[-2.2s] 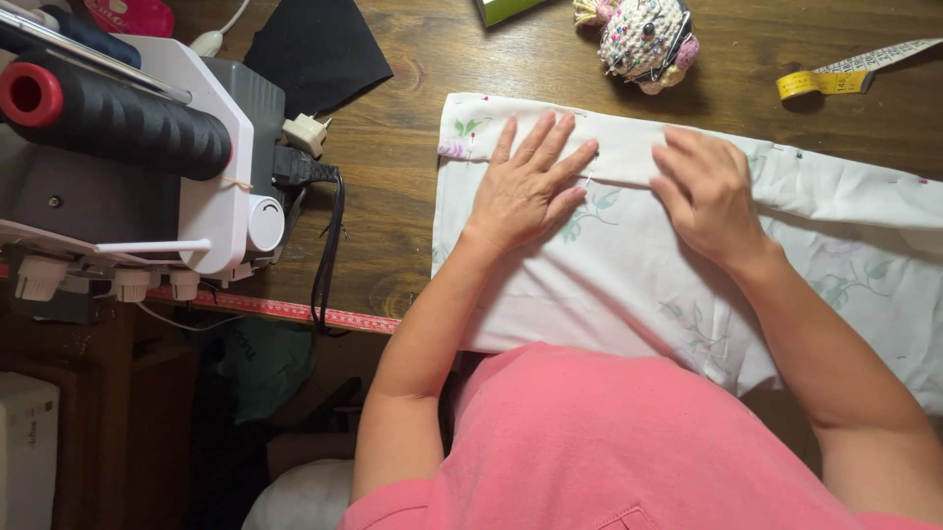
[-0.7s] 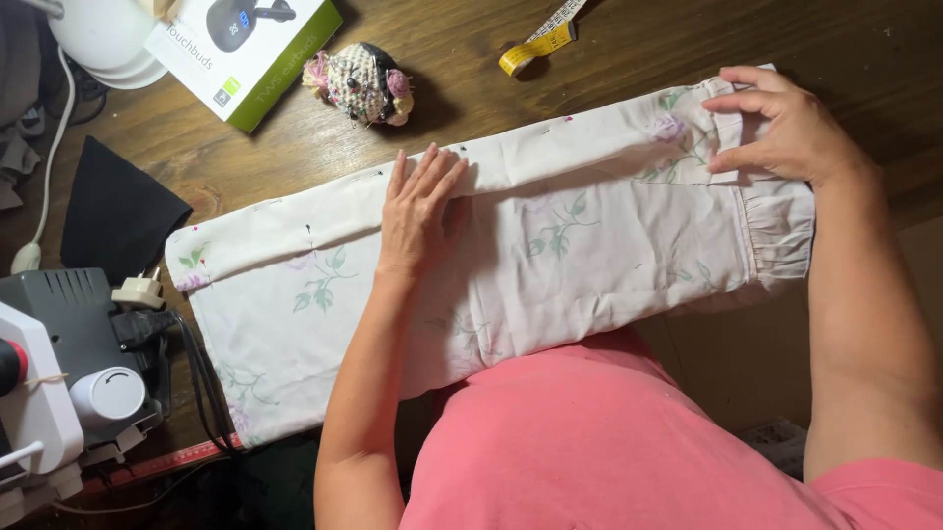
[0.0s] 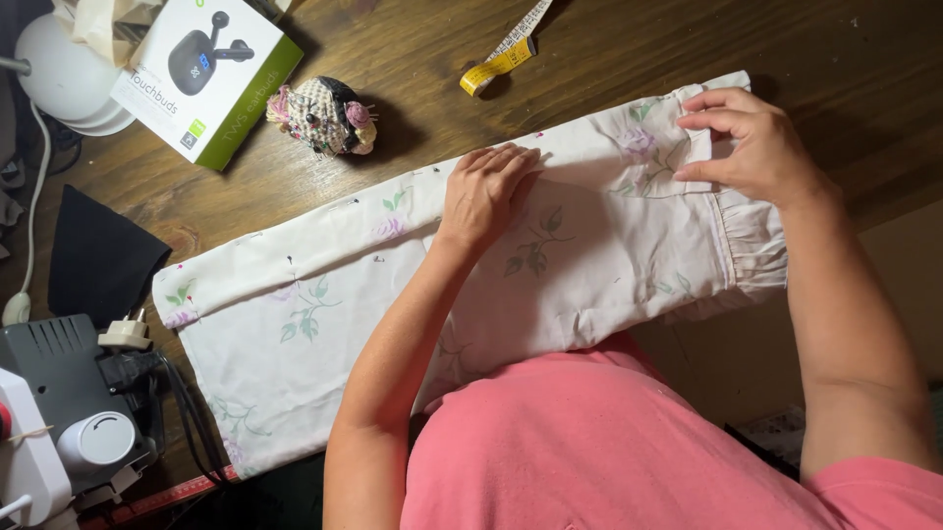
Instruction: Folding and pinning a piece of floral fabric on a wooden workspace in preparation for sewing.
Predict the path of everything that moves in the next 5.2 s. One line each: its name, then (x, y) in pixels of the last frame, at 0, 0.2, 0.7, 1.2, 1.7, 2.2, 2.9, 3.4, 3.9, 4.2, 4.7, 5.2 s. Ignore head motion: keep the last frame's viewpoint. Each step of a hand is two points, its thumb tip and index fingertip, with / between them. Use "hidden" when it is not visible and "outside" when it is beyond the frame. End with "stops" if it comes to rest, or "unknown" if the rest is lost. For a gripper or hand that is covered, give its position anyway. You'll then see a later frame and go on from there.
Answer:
white floral fabric: (464, 272) (469, 272) (472, 268) (477, 264) (474, 261) (474, 257) (485, 253) (485, 253) (495, 247) (490, 247) (486, 241) (467, 257)
left hand: (536, 168)/(536, 158) (529, 164)/(532, 152) (518, 162)/(519, 135) (526, 179)/(537, 152) (626, 161)/(649, 130) (650, 137)/(645, 121) (616, 118)/(628, 109) (637, 139)/(657, 111) (644, 139)/(665, 125) (671, 213)/(673, 136) (551, 196)/(572, 144) (454, 226)/(467, 189)
right hand: (680, 172)/(682, 124) (692, 147)/(694, 114) (693, 129)/(683, 91) (696, 129)/(696, 114) (694, 123)/(695, 127) (762, 104)/(765, 101) (706, 89)/(697, 84) (710, 119)/(702, 112) (717, 126)/(710, 119) (722, 125)/(708, 123) (703, 133)/(699, 127) (719, 134)/(702, 134)

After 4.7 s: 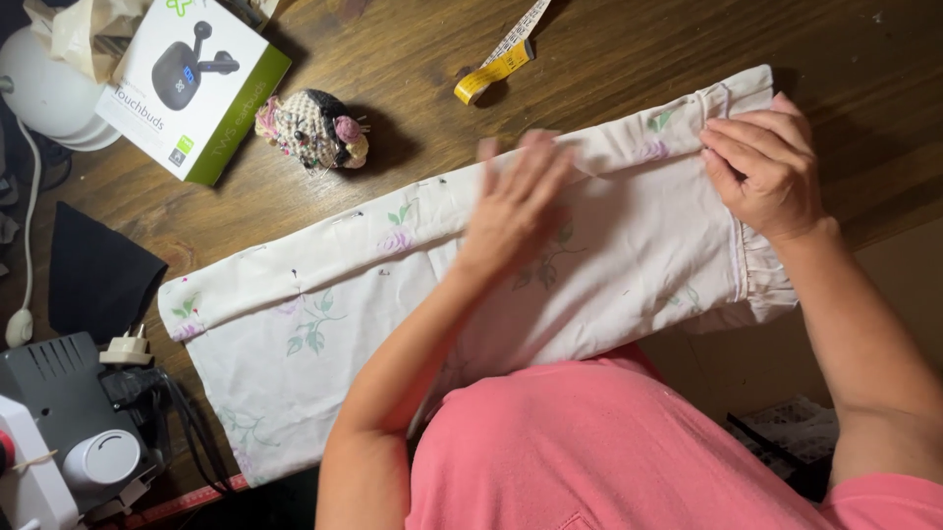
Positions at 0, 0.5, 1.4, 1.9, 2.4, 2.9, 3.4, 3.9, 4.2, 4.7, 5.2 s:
left hand: (547, 208)/(567, 156) (446, 242)/(459, 203) (619, 152)/(618, 141) (653, 216)/(670, 151) (671, 210)/(684, 140) (676, 169)/(672, 153) (679, 155)/(668, 120) (704, 139)/(692, 113) (701, 114)/(699, 105) (715, 110)/(687, 123) (710, 103)/(674, 126)
right hand: (705, 144)/(701, 137) (722, 143)/(705, 144) (702, 142)/(702, 137) (717, 153)/(701, 152) (716, 138)/(716, 138) (734, 144)/(730, 136) (718, 171)/(717, 168) (705, 167)/(717, 167) (710, 162)/(720, 165) (714, 159)/(724, 162) (719, 157)/(725, 159)

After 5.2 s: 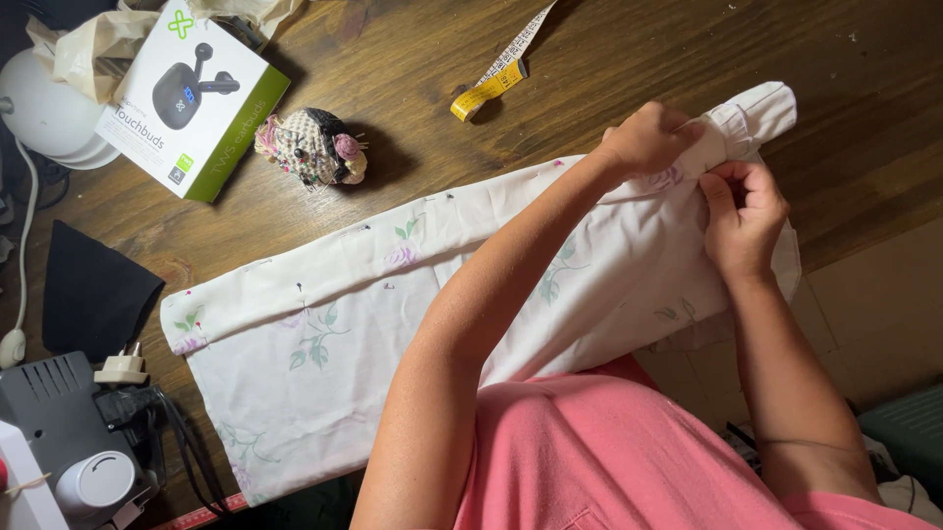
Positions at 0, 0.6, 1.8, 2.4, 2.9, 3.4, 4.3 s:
white floral fabric: (471, 291) (478, 292) (486, 289) (479, 305) (474, 309) (475, 312) (480, 305)
red-headed sewing pin: (558, 163) (558, 163) (558, 163) (558, 163) (577, 173) (644, 199) (626, 217)
left hand: (702, 123)/(668, 145) (715, 148)/(714, 146) (628, 287)/(625, 211) (471, 262)/(458, 222) (505, 243)/(508, 233) (492, 225)/(504, 232) (610, 288)/(595, 222)
right hand: (712, 174)/(718, 177) (781, 176)/(745, 95) (725, 153)/(813, 82) (604, 206)/(607, 160) (579, 172)/(584, 166) (660, 182)/(672, 183) (625, 226)/(639, 223)

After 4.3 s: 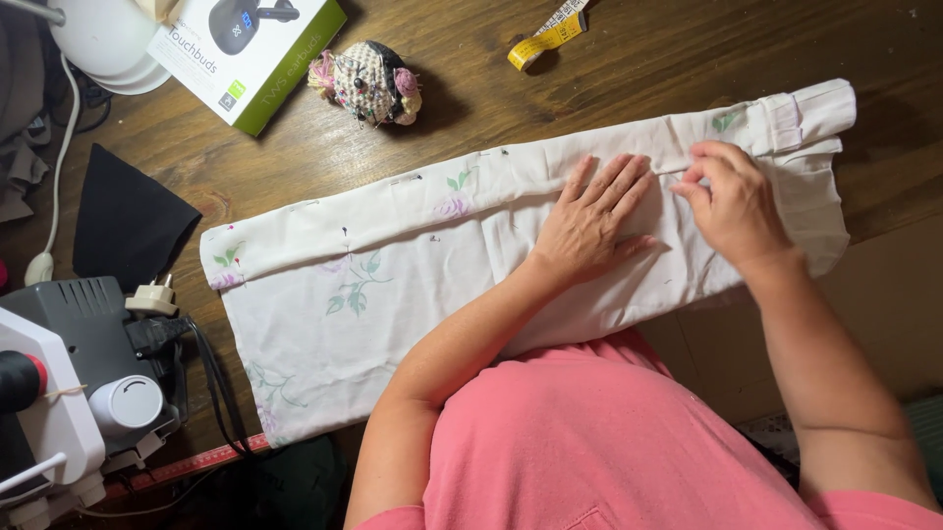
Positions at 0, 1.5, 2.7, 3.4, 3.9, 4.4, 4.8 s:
red-headed sewing pin: (678, 174) (616, 202) stops
dark-headed sewing pin: (504, 152) (504, 152) (540, 148) hidden hidden hidden hidden
left hand: (659, 242)/(651, 173) (490, 237)/(473, 171) (431, 213)/(436, 205) (429, 197)/(421, 196) (410, 196)/(415, 203) (468, 208)/(467, 210) (460, 210)/(460, 214)
right hand: (677, 182)/(692, 179) (546, 259)/(529, 199) (543, 149)/(550, 152) (528, 173)/(525, 178) (533, 194)/(525, 194) (524, 202)/(525, 196) (540, 198)/(531, 204)

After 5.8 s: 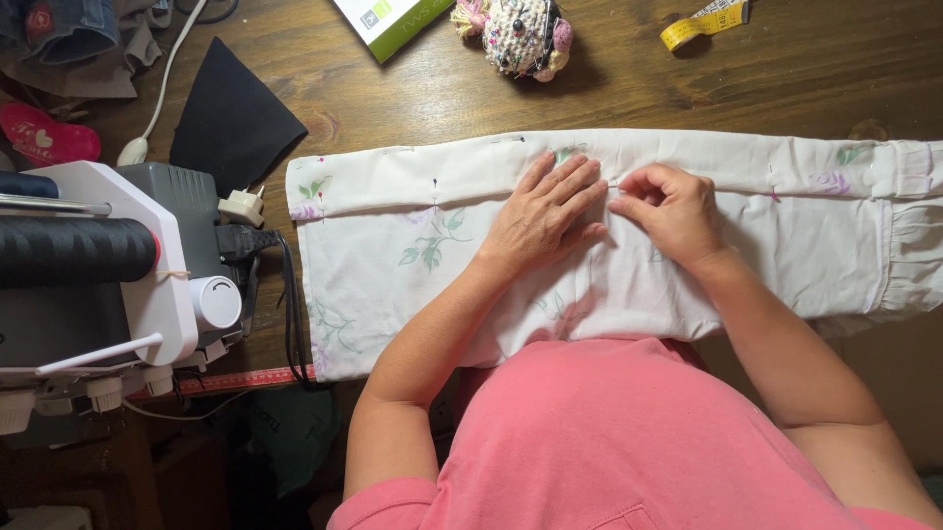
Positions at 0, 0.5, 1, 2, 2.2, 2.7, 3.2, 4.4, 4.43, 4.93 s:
dark-headed sewing pin: (520, 138) (520, 138) (520, 138) (520, 138) (523, 141) hidden hidden (534, 186) stops
left hand: (609, 229)/(607, 184) (600, 225)/(604, 165) (586, 240)/(574, 163) (567, 249)/(528, 169) (564, 247)/(523, 173) (519, 178)/(523, 169) (497, 163)/(498, 181) (548, 245)/(525, 179) (548, 245)/(524, 180) (545, 244)/(521, 186)
right hand: (612, 203)/(622, 189) (603, 191)/(617, 204) (659, 191)/(697, 175) (545, 147)/(550, 137) (525, 151)/(530, 140) (600, 145)/(606, 142) (615, 154)/(596, 163) (552, 195)/(541, 185) (551, 195)/(540, 184) (539, 204)/(544, 199)

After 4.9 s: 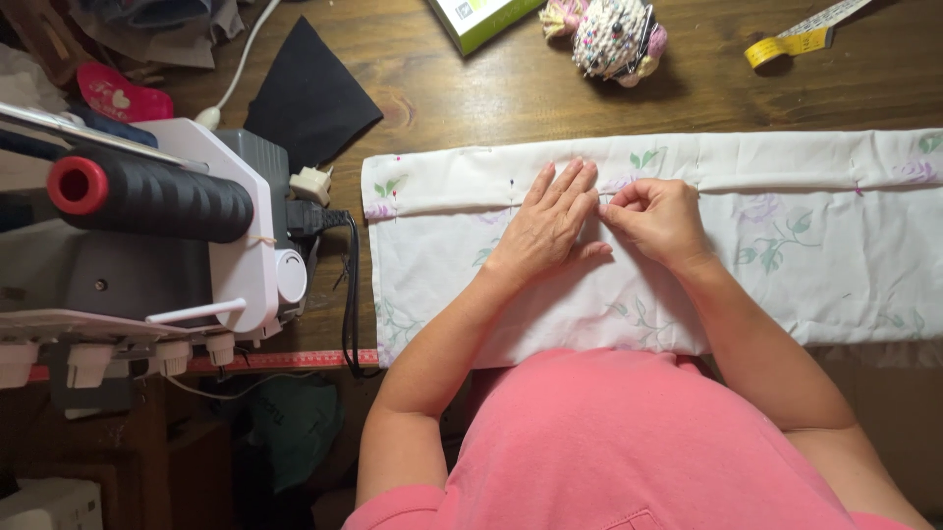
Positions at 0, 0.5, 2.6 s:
white floral fabric: (675, 243) (674, 249) (676, 262)
left hand: (615, 252)/(595, 194) (600, 251)/(604, 173) (640, 214)/(578, 166)

